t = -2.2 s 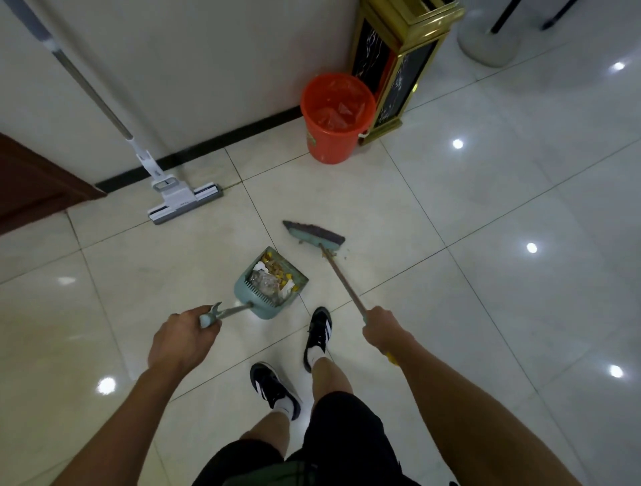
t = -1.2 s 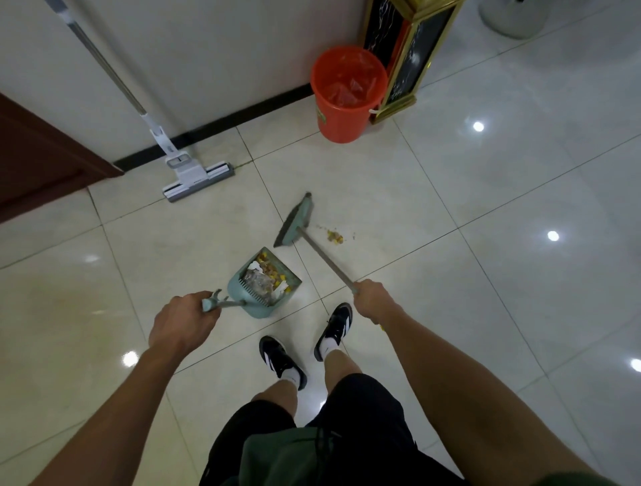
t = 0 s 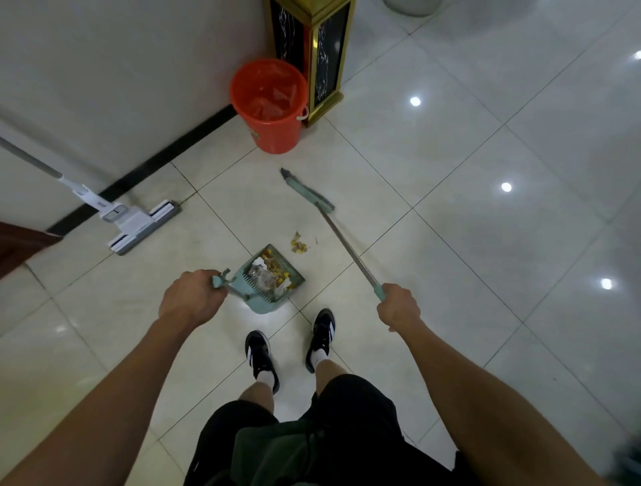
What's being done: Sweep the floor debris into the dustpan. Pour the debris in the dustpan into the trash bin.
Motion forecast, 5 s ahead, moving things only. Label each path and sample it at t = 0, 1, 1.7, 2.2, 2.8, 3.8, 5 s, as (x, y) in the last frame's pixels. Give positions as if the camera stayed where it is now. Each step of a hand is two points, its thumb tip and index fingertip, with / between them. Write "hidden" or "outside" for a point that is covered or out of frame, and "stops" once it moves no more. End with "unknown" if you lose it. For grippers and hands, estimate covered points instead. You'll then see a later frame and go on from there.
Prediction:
green broom with yellow handle tip: (347, 246) (289, 285) (273, 295) (270, 314) (281, 316) (310, 298) (313, 171)
green long-handled dustpan: (265, 280) (226, 276) (208, 295) (206, 307) (212, 324) (205, 326) (182, 88)
left hand: (223, 287)/(221, 289) (188, 281)/(189, 284) (164, 304)/(163, 310) (163, 323)/(163, 327) (170, 362)/(171, 366) (146, 363)/(145, 375) (87, 107)/(87, 122)
right hand: (385, 306)/(382, 296) (332, 321)/(328, 324) (304, 340)/(304, 335) (322, 365)/(320, 366) (321, 361)/(319, 349) (352, 341)/(346, 340) (333, 187)/(329, 185)

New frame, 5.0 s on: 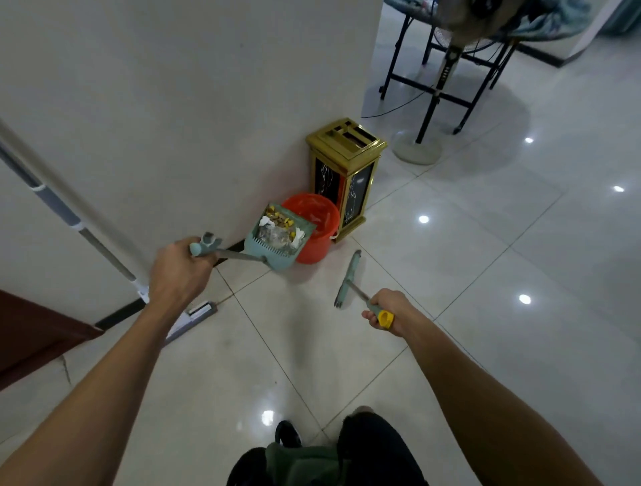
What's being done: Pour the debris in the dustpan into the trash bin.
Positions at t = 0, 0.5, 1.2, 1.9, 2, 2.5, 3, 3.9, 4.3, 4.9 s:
green broom with yellow handle tip: (359, 292) (373, 245) (382, 230) (384, 233) (383, 232) (381, 234) (381, 236) (384, 235) (388, 242) (383, 255)
green long-handled dustpan: (277, 236) (310, 181) (317, 169) (319, 165) (321, 166) (323, 171) (316, 166) (325, 173) (330, 172) (325, 185)
left hand: (216, 249)/(212, 257) (263, 189)/(260, 194) (290, 178)/(287, 179) (310, 186)/(312, 185) (312, 190)/(316, 189) (319, 203)/(327, 203) (320, 207)/(322, 207) (327, 212)/(326, 210) (332, 223)/(330, 223) (320, 214)/(327, 214)
right hand: (376, 306)/(372, 303) (384, 254)/(383, 254) (390, 246)/(391, 247) (392, 246)/(395, 247) (390, 244)/(394, 245) (390, 246)/(393, 246) (392, 248)/(394, 247) (391, 246)/(394, 247) (396, 252)/(398, 253) (397, 272)/(399, 272)

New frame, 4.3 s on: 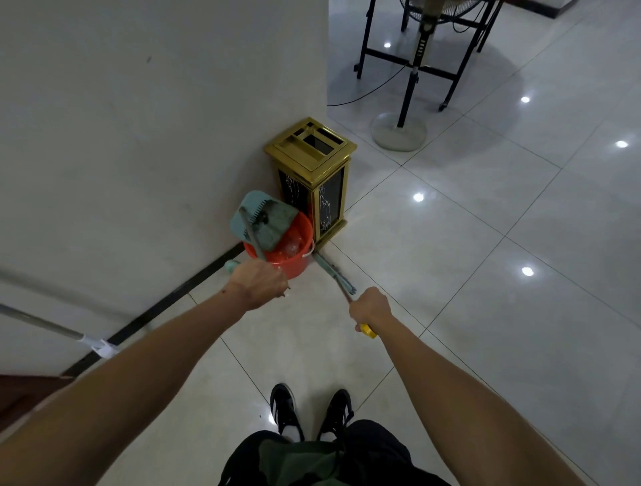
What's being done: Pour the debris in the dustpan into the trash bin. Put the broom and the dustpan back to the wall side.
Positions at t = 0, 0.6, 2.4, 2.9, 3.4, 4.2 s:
green broom with yellow handle tip: (346, 294) (341, 312) (209, 473) (210, 482) outside outside
green long-handled dustpan: (263, 221) (252, 248) (199, 447) (208, 440) (215, 444) (211, 453)
left hand: (271, 285)/(270, 284) (247, 286)/(259, 282) (221, 477)/(219, 473) outside/(239, 464) outside/(251, 465) outside
right hand: (355, 308)/(359, 306) (358, 333)/(361, 330) (247, 472)/outside outside outside outside

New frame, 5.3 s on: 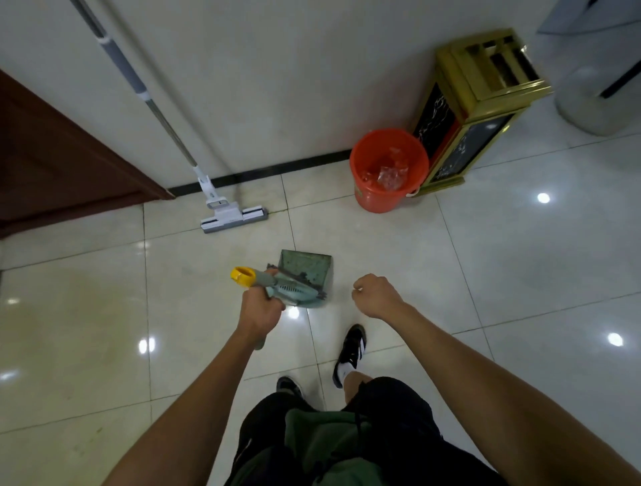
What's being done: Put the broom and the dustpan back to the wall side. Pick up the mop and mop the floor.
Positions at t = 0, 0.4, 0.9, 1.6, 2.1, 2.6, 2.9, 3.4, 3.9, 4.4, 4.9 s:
green broom with yellow handle tip: (275, 283) (288, 233) (277, 167) (272, 122) stops
green long-handled dustpan: (301, 278) (319, 251) (313, 215) (298, 193) (301, 185) (297, 192) stops
white sponge mop with metal pole: (160, 118) (160, 118) (160, 118) (160, 118) (160, 118) (160, 118) (160, 118) (160, 118) (160, 118) (159, 94) (161, 105)
left hand: (278, 302)/(289, 273) (288, 240)/(280, 220) (274, 160)/(273, 146) (268, 108)/(263, 98) (279, 100)/(275, 103) (254, 114)/(249, 122) (214, 173)/(206, 174) (123, 249)/(112, 250) (108, 191)/(102, 194) (105, 160)/(102, 165) (113, 165)/(111, 170)
right hand: (358, 291)/(356, 288) (357, 238)/(354, 238) (338, 169)/(340, 173) (330, 106)/(331, 112) (324, 96)/(325, 102) (315, 129)/(318, 134) (280, 167)/(278, 169) (173, 190)/(172, 193) (139, 138)/(138, 139) (132, 81)/(135, 86) (136, 81)/(140, 90)

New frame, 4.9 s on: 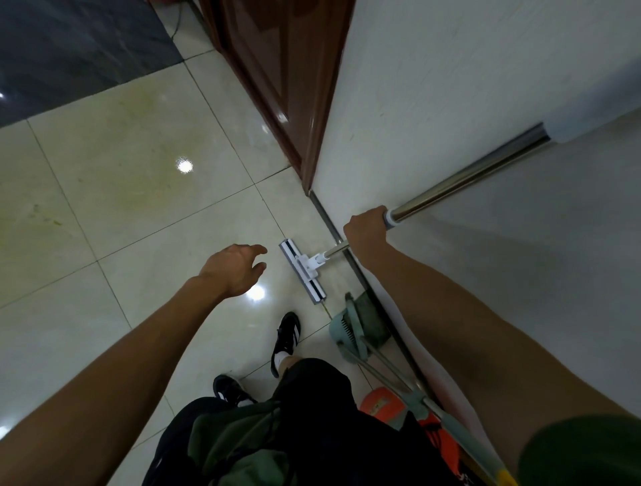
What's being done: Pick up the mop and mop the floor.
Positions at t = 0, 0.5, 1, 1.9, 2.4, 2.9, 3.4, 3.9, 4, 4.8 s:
white sponge mop with metal pole: (376, 224) (296, 237) (159, 270) (153, 329) (223, 368) (243, 374) (247, 381) (200, 398) (195, 401) (228, 429)
left hand: (262, 262)/(262, 247) (185, 295)/(187, 278) (53, 379)/(59, 359) (93, 388)/(103, 370) (178, 370)/(183, 355) (237, 356)/(239, 356) (246, 360)/(243, 361) (200, 372)/(192, 378) (195, 376)/(190, 381) (223, 397)/(227, 398)
right hand: (376, 240)/(368, 244) (301, 267)/(294, 262) (162, 291)/(161, 292) (148, 352)/(152, 343) (216, 380)/(209, 360) (244, 398)/(240, 380) (244, 400)/(245, 386) (194, 412)/(204, 417) (183, 412)/(194, 423) (224, 476)/(229, 453)

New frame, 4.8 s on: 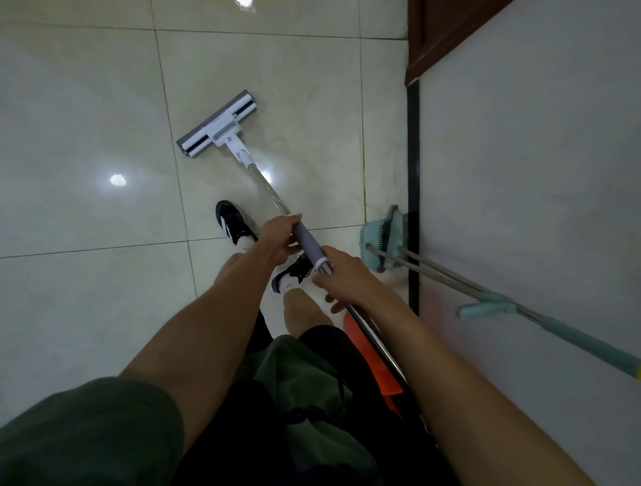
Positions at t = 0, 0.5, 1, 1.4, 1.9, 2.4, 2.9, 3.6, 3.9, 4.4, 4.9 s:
white sponge mop with metal pole: (309, 246) (328, 246) (300, 198) (183, 107) outside outside outside outside outside outside outside
left hand: (303, 218)/(300, 223) (327, 228)/(328, 234) (299, 184)/(297, 186) (198, 98)/(196, 103) outside outside outside outside outside outside outside
right hand: (316, 276)/(318, 262) (371, 306)/(371, 298) (349, 258)/(349, 252) (232, 175)/(234, 172) (102, 40)/(109, 44) outside outside outside outside outside outside

